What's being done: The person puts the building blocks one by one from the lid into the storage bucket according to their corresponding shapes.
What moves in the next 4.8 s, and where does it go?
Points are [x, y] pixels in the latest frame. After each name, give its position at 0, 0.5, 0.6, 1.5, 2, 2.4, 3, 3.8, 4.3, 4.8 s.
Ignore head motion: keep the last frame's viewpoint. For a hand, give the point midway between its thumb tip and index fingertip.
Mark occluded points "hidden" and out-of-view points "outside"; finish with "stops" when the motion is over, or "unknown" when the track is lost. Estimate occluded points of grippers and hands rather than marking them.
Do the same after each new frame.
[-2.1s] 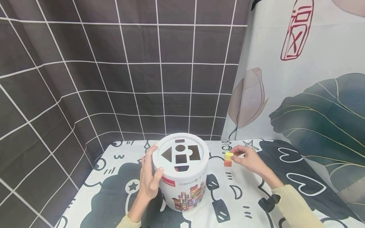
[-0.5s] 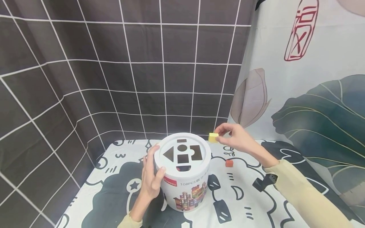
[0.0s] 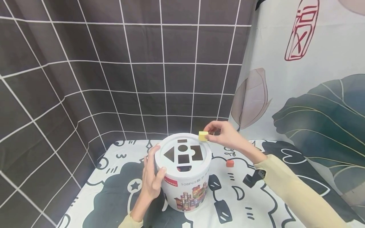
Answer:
yellow cube block: [204, 136] [195, 135] [194, 135] [182, 137] hidden hidden hidden hidden hidden hidden
right hand: [209, 136] [200, 134] [199, 134] [187, 137] [191, 134] [210, 133] [230, 143] [237, 156] [239, 159] [238, 163]

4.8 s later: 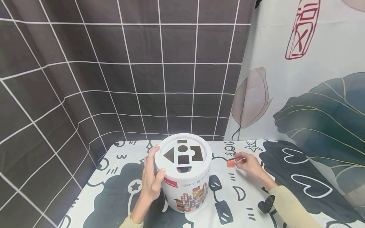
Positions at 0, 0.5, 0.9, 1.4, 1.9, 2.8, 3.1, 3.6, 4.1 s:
orange cube block: [231, 163] [231, 164] [231, 164] [231, 163] [231, 163] [231, 159] [230, 157] [227, 152] [224, 148]
right hand: [239, 163] [237, 163] [237, 164] [236, 165] [236, 165] [237, 160] [236, 158] [234, 153] [231, 148]

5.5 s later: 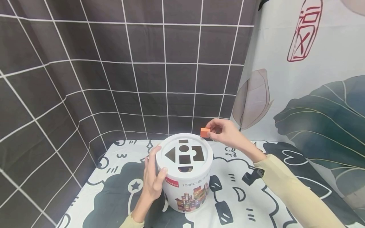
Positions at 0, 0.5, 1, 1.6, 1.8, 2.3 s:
orange cube block: [205, 132] [196, 133] [189, 134] [185, 136] stops
right hand: [210, 133] [202, 132] [195, 134] [189, 136] stops

